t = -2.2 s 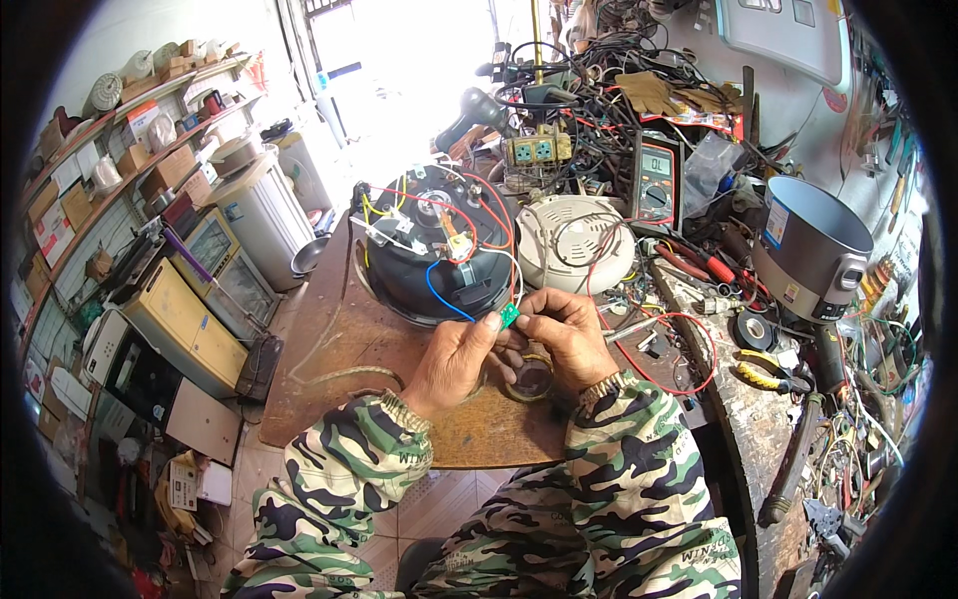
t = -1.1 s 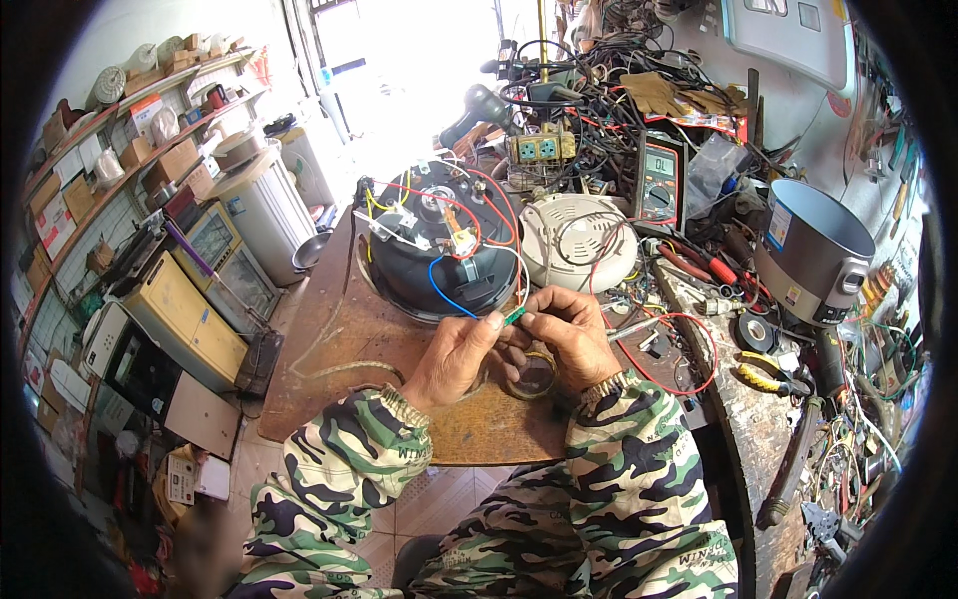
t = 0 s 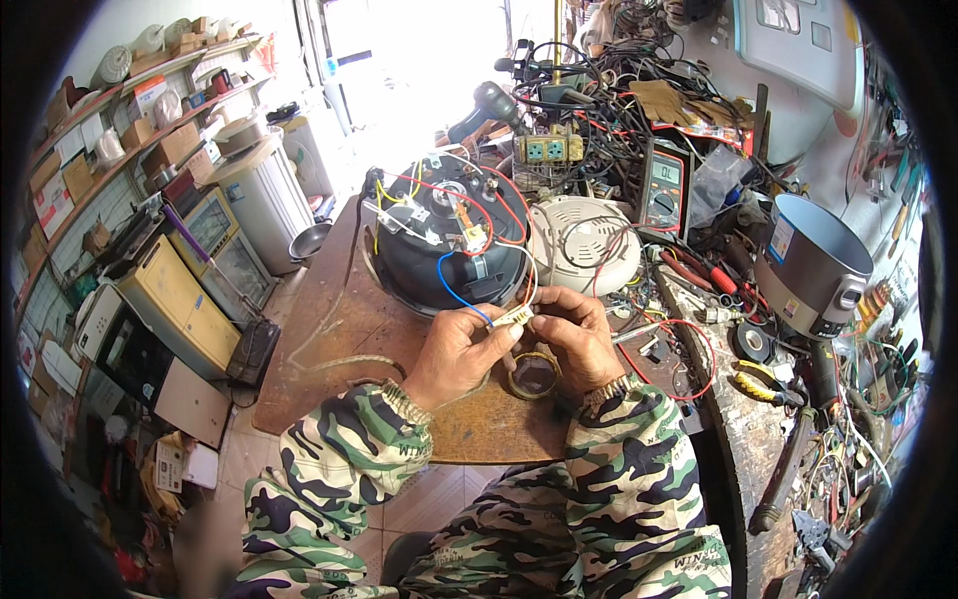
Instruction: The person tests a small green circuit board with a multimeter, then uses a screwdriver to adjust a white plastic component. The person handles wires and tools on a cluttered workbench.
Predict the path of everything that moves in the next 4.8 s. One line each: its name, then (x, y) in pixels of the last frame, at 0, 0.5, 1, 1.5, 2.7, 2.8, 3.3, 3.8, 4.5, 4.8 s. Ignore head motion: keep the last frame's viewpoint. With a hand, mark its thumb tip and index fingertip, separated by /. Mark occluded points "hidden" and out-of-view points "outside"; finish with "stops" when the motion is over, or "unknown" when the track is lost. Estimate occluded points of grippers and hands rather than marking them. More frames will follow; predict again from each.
left hand: (516, 330)/(522, 328) (513, 337)/(516, 325) (514, 335)/(509, 319) (510, 329)/(507, 303) (510, 330)/(508, 305) (510, 330)/(508, 305) (510, 329)/(508, 305) (510, 332)/(507, 306) (511, 331)/(499, 310) (512, 335)/(492, 311)

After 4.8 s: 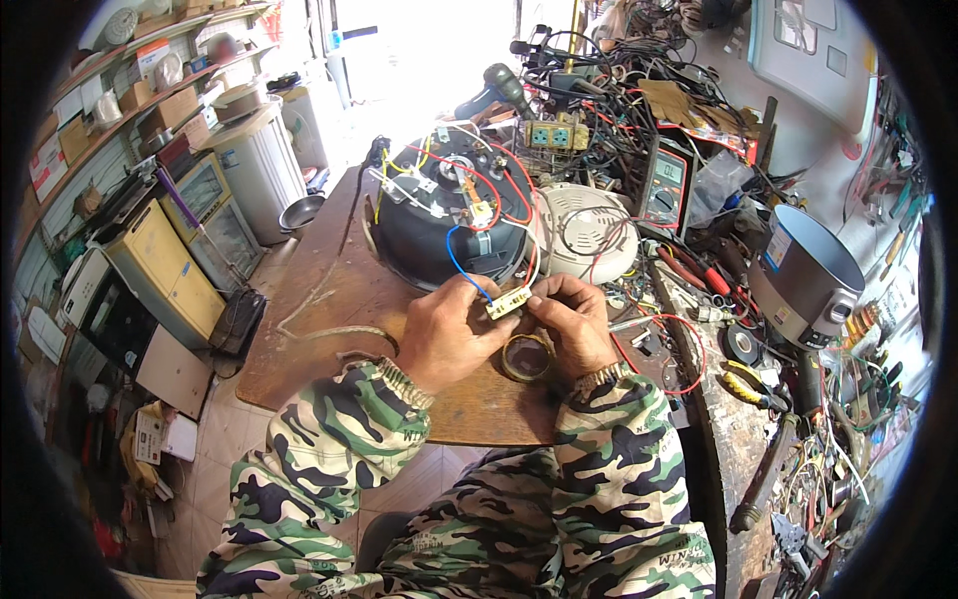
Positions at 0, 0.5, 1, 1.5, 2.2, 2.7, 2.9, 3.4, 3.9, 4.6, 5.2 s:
red multimeter probe: (630, 322) (630, 322) (612, 321) (581, 333) (521, 431) (627, 457) (664, 364) (648, 332) (677, 208) (662, 201) (662, 208)
black multimeter probe: hidden (586, 319) (586, 319) (580, 323) (520, 432) (573, 453) (640, 368) (645, 319) hidden hidden hidden
left hand: (510, 316)/(493, 290) (504, 314)/(492, 293) (500, 316)/(490, 301) (506, 323)/(500, 299) (531, 442)/(538, 428) (537, 459)/(539, 446) (496, 369)/(490, 346) (510, 326)/(511, 305) (524, 379)/(531, 366) (528, 386)/(534, 370) (530, 385)/(538, 371)
right hand: (534, 300)/(531, 298) (622, 266)/(618, 266) (630, 323)/(636, 313) (604, 333)/(598, 317) (557, 437)/(549, 407) (589, 431)/(571, 435) (631, 341)/(633, 356) (639, 312)/(645, 318) (676, 210)/(674, 201) stops

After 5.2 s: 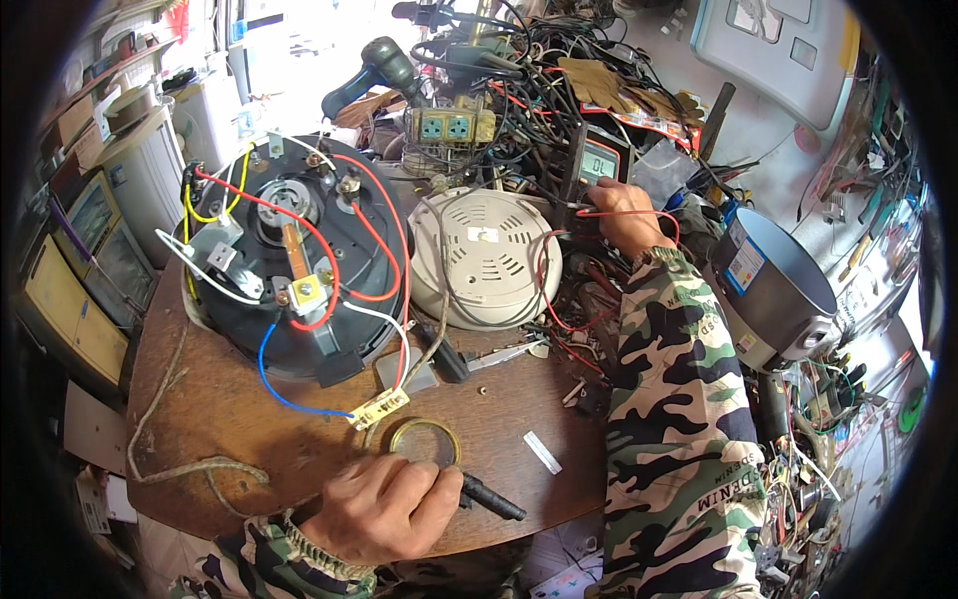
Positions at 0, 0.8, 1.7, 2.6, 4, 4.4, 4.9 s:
small green circuit board: (379, 407) (386, 400) (394, 390) (385, 386) (394, 401) stops
red multimeter probe: (590, 213) (557, 361) (527, 389) (523, 392) (494, 428) (495, 428) (502, 422)
black multimeter probe: hidden (489, 380) (531, 370) (527, 373) (510, 387) (512, 390) (506, 386)
left hand: (438, 486)/(444, 472) (385, 425)/(368, 414) (390, 413)/(374, 383) (385, 403)/(379, 367) (395, 421)/(381, 371) (393, 418)/(384, 373) (397, 418)/(392, 373)
right hand: (600, 207)/(599, 203) (541, 287)/(541, 319) (500, 369)/(516, 362) (510, 383)/(510, 381) (480, 392)/(455, 375) (468, 400)/(447, 382) (481, 391)/(450, 376)

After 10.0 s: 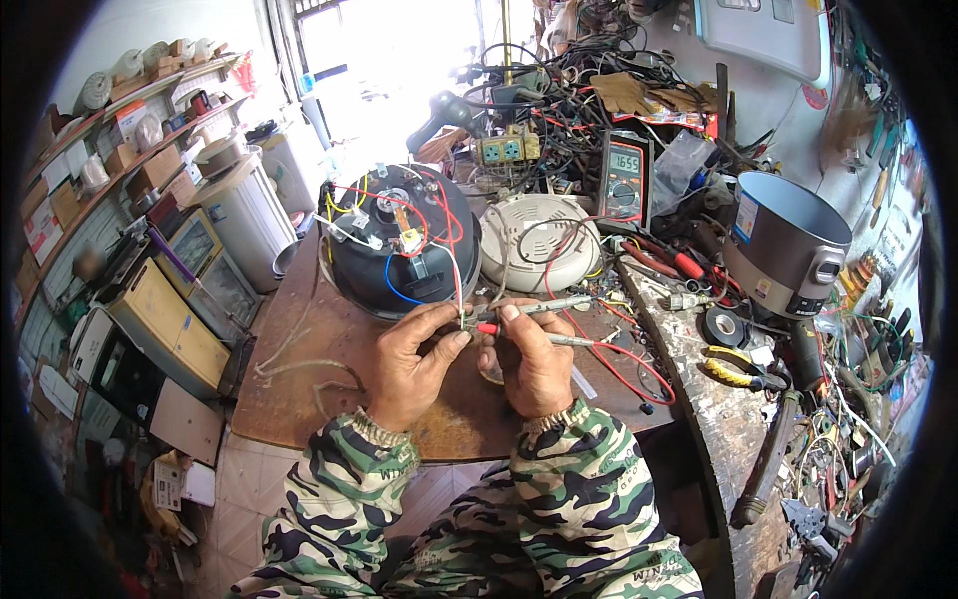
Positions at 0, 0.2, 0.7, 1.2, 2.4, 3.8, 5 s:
red multimeter probe: (530, 335) (533, 336) (536, 335) (544, 334) (557, 334) (567, 316) (575, 334)
black multimeter probe: (536, 307) (540, 307) (540, 308) (542, 307) (555, 320) (555, 316) (587, 336)
right hand: (512, 307)/(495, 311) (516, 308)/(500, 309) (517, 307)/(499, 308) (527, 304)/(514, 305) (526, 293)/(537, 324) (539, 336)/(557, 333) (548, 344)/(549, 342)

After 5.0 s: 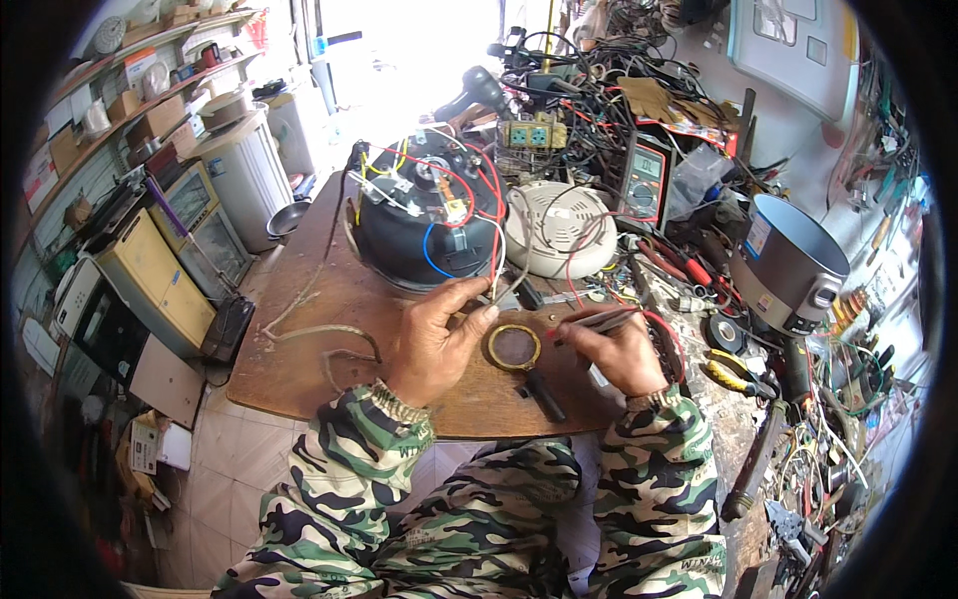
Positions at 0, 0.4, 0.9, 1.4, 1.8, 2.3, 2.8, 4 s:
red multimeter probe: (591, 322) (575, 311) (592, 280) (565, 291) (561, 296) stops
black multimeter probe: (602, 325) (570, 315) (603, 295) (568, 315) (566, 321) stops
right hand: (565, 329)/(564, 328) (549, 331)/(557, 322) (577, 277)/(564, 282) (551, 288)/(527, 290) (544, 292)/(520, 288) stops

